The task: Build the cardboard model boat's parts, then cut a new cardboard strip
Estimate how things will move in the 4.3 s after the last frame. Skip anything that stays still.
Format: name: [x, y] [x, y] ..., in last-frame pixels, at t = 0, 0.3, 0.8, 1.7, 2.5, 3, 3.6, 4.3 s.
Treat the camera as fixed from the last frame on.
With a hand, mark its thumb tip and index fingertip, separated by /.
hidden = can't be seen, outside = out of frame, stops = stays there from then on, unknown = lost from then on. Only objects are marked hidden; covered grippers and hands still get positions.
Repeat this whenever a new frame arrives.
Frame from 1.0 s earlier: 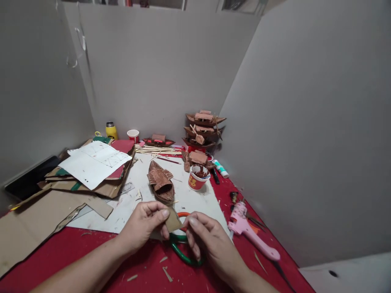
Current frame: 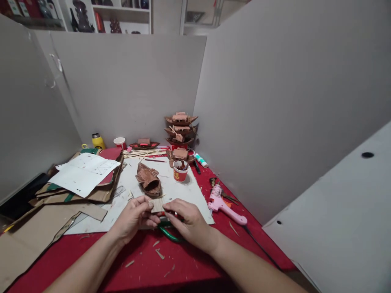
small corrugated cardboard piece: [158, 206] [145, 193] [137, 189] [141, 192] [145, 195] [147, 197] stops
pink hot glue gun: [221, 204] [221, 204] [221, 204] [219, 201] [236, 197] [225, 199] [222, 198] [230, 199]
left hand: [157, 204]/[152, 206] [144, 194]/[139, 191] [136, 189]/[131, 187] [142, 194]/[140, 183] [145, 197]/[143, 188] [147, 200]/[147, 190] stops
right hand: [168, 215]/[161, 210] [171, 211]/[165, 207] [193, 204]/[189, 196] [225, 208]/[220, 196] [237, 203]/[232, 198] [221, 219]/[219, 211] [225, 223]/[220, 202] [235, 217]/[230, 198]

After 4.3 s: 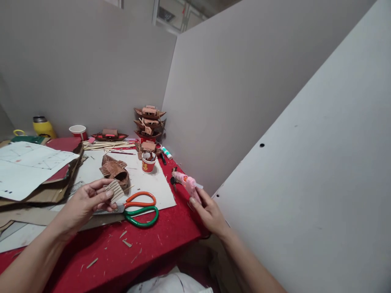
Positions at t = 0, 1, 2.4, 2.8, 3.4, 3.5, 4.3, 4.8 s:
small corrugated cardboard piece: [115, 191] [116, 193] [116, 194] [117, 195] [120, 196] [120, 193] [126, 196] [124, 204]
pink hot glue gun: [189, 183] [175, 188] [185, 193] stops
left hand: [115, 193]/[114, 182] [116, 193]/[116, 183] [117, 194]/[118, 186] [116, 197]/[120, 188] [120, 198]/[120, 194] [121, 198]/[121, 194] [129, 196]/[124, 201] [119, 199]/[117, 212]
right hand: [192, 197]/[189, 183] [187, 196]/[178, 186] [176, 169]/[177, 165] unknown

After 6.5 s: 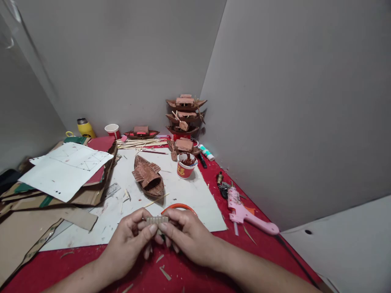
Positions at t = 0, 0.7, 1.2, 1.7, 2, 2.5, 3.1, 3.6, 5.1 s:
small corrugated cardboard piece: [156, 223] [156, 223] [157, 225] [157, 227] [153, 230] [156, 236] [129, 196] [108, 189] [131, 216]
scissors with orange and green handles: [167, 221] [167, 221] [167, 221] [167, 221] [167, 221] [167, 221] [158, 229] [179, 234] [167, 232]
left hand: [159, 226]/[157, 234] [155, 220]/[156, 236] [157, 226]/[155, 235] [152, 220]/[151, 236] [150, 215]/[151, 235] [160, 228]/[158, 240] [136, 197]/[130, 196] [108, 184]/[110, 183] [134, 209]/[135, 209]
right hand: [157, 224]/[164, 238] [159, 224]/[167, 234] [158, 227]/[160, 233] [161, 221]/[165, 238] [157, 238]/[165, 255] [159, 225]/[164, 236] [189, 238]/[174, 230] [185, 257]/[184, 249] [167, 254]/[174, 242]

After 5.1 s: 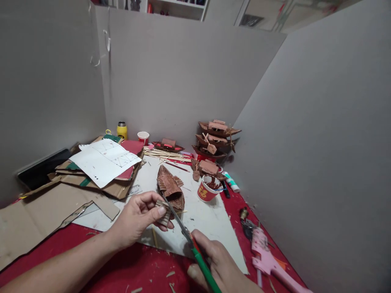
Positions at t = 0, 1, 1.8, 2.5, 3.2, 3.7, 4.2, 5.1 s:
small corrugated cardboard piece: [164, 214] [155, 223] [151, 197] [155, 205] [153, 201] [154, 203] [153, 204] [159, 210]
scissors with orange and green handles: [191, 243] [195, 254] [194, 236] [189, 239] [190, 242] [191, 244] [195, 235] [189, 241]
left hand: [169, 209]/[166, 209] [163, 220]/[162, 220] [159, 200]/[159, 197] [165, 213]/[163, 211] [162, 206]/[160, 206] [162, 207]/[160, 209] [163, 210]/[158, 208] [165, 206]/[160, 216]
right hand: [186, 266]/[191, 257] [186, 275]/[202, 266] [190, 263]/[191, 247] [186, 266]/[194, 255] [187, 269]/[196, 255] [184, 264]/[196, 258] [190, 257]/[197, 252] [185, 268]/[196, 263]

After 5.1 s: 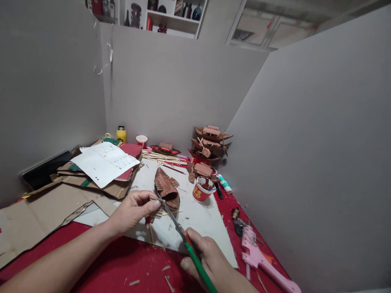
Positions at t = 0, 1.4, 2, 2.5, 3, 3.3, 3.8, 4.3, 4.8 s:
small corrugated cardboard piece: [156, 206] [150, 203] [146, 205] [145, 197] [148, 183] [150, 190] [182, 236] [192, 237] [187, 224]
scissors with orange and green handles: [184, 236] [185, 238] [185, 241] [186, 232] [172, 242] [171, 242] [176, 246] stops
left hand: [162, 202]/[158, 212] [162, 209]/[153, 219] [157, 216]/[156, 224] [151, 188]/[154, 203] [149, 184]/[154, 183] [152, 194]/[156, 190] [166, 234]/[181, 232] [197, 237]/[189, 230] [189, 221]/[182, 212]
right hand: [180, 260]/[190, 255] [182, 262]/[188, 252] [182, 262]/[191, 258] [184, 249]/[194, 247] [184, 254]/[185, 251] [182, 251]/[177, 239] [192, 236]/[187, 243] [197, 235]/[197, 237] [194, 227]/[192, 229]

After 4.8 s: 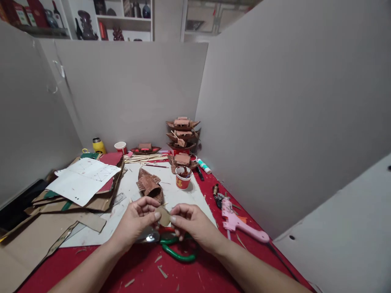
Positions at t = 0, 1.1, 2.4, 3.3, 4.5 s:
small corrugated cardboard piece: [164, 216] [165, 224] [163, 223] [163, 224] [163, 231]
left hand: [163, 213]/[160, 207] [163, 215]/[164, 223] [163, 220]/[161, 223] stops
right hand: [168, 217]/[171, 219] [167, 219]/[169, 224] [165, 224]/[172, 235] [168, 220]/[171, 232] [163, 224]/[169, 235]

